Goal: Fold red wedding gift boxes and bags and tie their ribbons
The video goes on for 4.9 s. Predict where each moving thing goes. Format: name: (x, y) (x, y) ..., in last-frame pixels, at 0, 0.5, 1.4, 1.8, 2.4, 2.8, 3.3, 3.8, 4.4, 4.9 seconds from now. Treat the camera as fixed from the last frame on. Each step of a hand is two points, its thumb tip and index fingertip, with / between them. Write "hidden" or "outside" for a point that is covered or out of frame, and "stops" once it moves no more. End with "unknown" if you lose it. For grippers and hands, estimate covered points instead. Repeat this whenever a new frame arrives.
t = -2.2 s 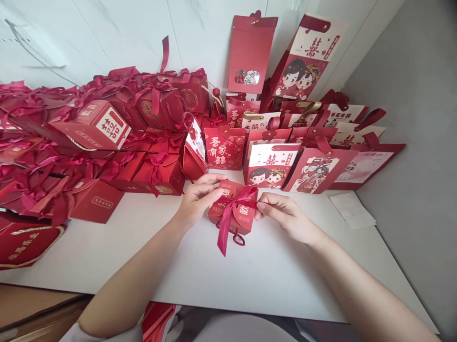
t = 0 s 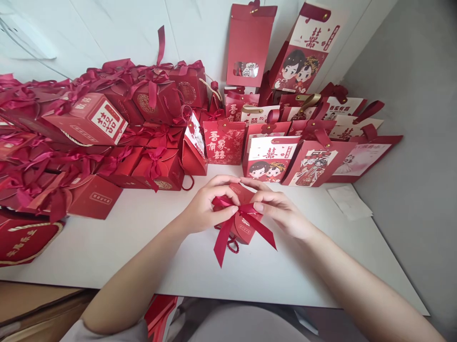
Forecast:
left hand: (236, 208)/(238, 207) (220, 190)/(215, 193) (228, 198)/(219, 205) (230, 202)/(226, 207) (231, 199)/(225, 208) (230, 199)/(224, 208) (230, 201)/(225, 210) (234, 205)/(230, 211) (237, 209)/(235, 208) (233, 207)/(235, 210)
right hand: (253, 203)/(253, 215) (257, 199)/(260, 212) (269, 188)/(250, 189) (261, 195)/(254, 205) (259, 201)/(247, 182) (261, 198)/(260, 205) (254, 209)/(259, 218) (258, 204)/(258, 215) (249, 207)/(245, 207) (250, 210)/(247, 210)

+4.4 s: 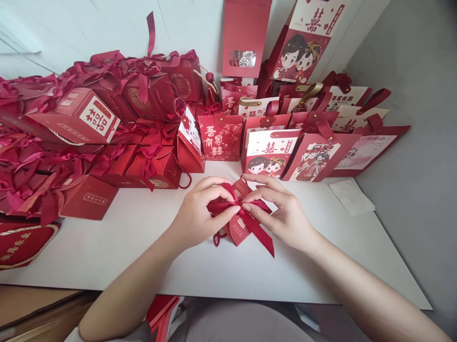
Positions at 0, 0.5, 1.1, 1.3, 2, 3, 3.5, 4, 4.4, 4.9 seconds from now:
left hand: (234, 208)/(232, 207) (230, 206)/(232, 209) (228, 211)/(230, 210) (232, 212)/(228, 212) (224, 211)/(232, 213) (230, 209)/(227, 212) (233, 207)/(230, 209) stops
right hand: (247, 206)/(243, 206) (248, 209)/(245, 209) (248, 210)/(245, 211) (246, 212)/(246, 211) (250, 213)/(250, 213) (254, 211)/(254, 210) (255, 198)/(253, 190) (265, 196)/(270, 198) (265, 196)/(264, 201) (260, 200)/(262, 213)

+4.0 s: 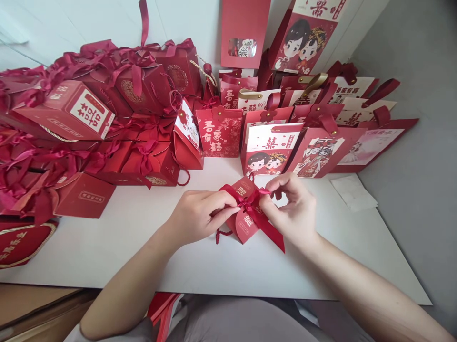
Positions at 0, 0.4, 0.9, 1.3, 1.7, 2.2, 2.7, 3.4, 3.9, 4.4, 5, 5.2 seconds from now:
left hand: (234, 208)/(231, 210) (233, 207)/(231, 207) (234, 208)/(230, 209) (233, 206)/(232, 207) (234, 207)/(232, 207) (236, 206)/(234, 207) (231, 203)/(233, 204) (237, 202)/(238, 203) (231, 203)/(239, 207) (225, 204)/(236, 208) (224, 198)/(233, 200) (225, 197)/(230, 198)
right hand: (265, 194)/(270, 196) (265, 194)/(264, 198) (261, 199)/(262, 212) (262, 189)/(263, 217) (263, 191)/(263, 210) (255, 190)/(254, 204) (256, 196)/(255, 200) (250, 199)/(249, 199) (256, 202)/(249, 205) (259, 205)/(248, 207) (269, 211)/(265, 204) (267, 206)/(268, 198)

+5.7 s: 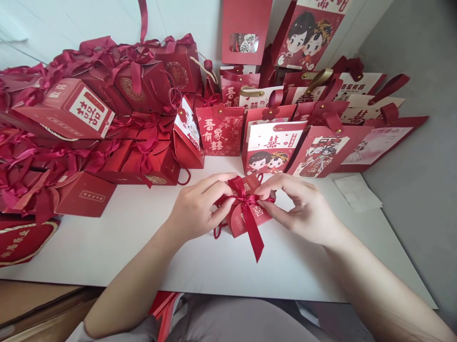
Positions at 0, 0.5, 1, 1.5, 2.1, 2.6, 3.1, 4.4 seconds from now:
left hand: (227, 200)/(229, 200) (236, 203)/(241, 198) (245, 201)/(246, 201) (244, 202)/(244, 203) (236, 204)/(245, 208) (241, 200)/(245, 200) (238, 201)/(240, 203) (233, 209)/(239, 215)
right hand: (264, 202)/(260, 198) (259, 204)/(256, 195) (261, 201)/(258, 204) (257, 202)/(255, 203) (259, 202)/(257, 203) (259, 199)/(255, 198) (260, 202)/(257, 201) (259, 212)/(251, 214)

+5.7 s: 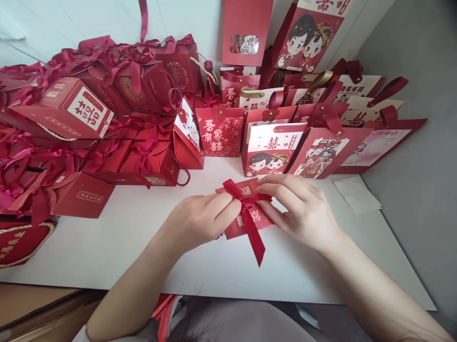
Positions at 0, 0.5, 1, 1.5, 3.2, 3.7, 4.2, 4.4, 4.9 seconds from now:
small red gift box with ribbon bow: (245, 208) (244, 209) (245, 210) (244, 210) (239, 216) (247, 218) (234, 190) (235, 197) (234, 195)
left hand: (229, 204)/(231, 211) (225, 207)/(236, 209) (237, 199)/(246, 194) (239, 208)/(242, 201) (217, 207)/(235, 185) (235, 251)/(241, 178) (237, 221)/(218, 166) (223, 191)/(216, 177) (222, 199)/(237, 182)
right hand: (264, 198)/(260, 193) (273, 196)/(264, 196) (265, 196)/(255, 186) (269, 194)/(256, 189) unknown

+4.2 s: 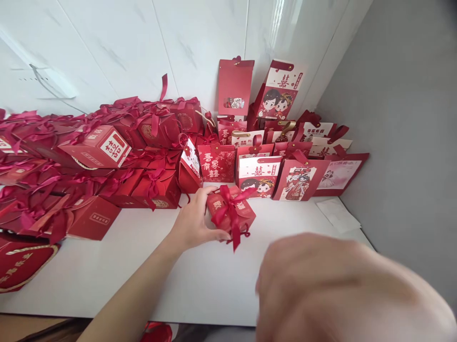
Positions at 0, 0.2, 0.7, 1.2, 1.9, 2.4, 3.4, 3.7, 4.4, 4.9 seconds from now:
small red gift box with ribbon bow: (231, 211) (230, 214) (230, 214) (230, 219) (226, 220) (226, 220) (226, 226) stops
left hand: (233, 238)/(218, 191) (221, 210)/(215, 199) (220, 218)/(233, 203) (216, 212)/(228, 203) (219, 207)/(215, 211) (218, 203)/(210, 217) (222, 206)/(210, 220) (224, 209)/(211, 222) (222, 206)/(212, 219) (228, 212)/(211, 220)

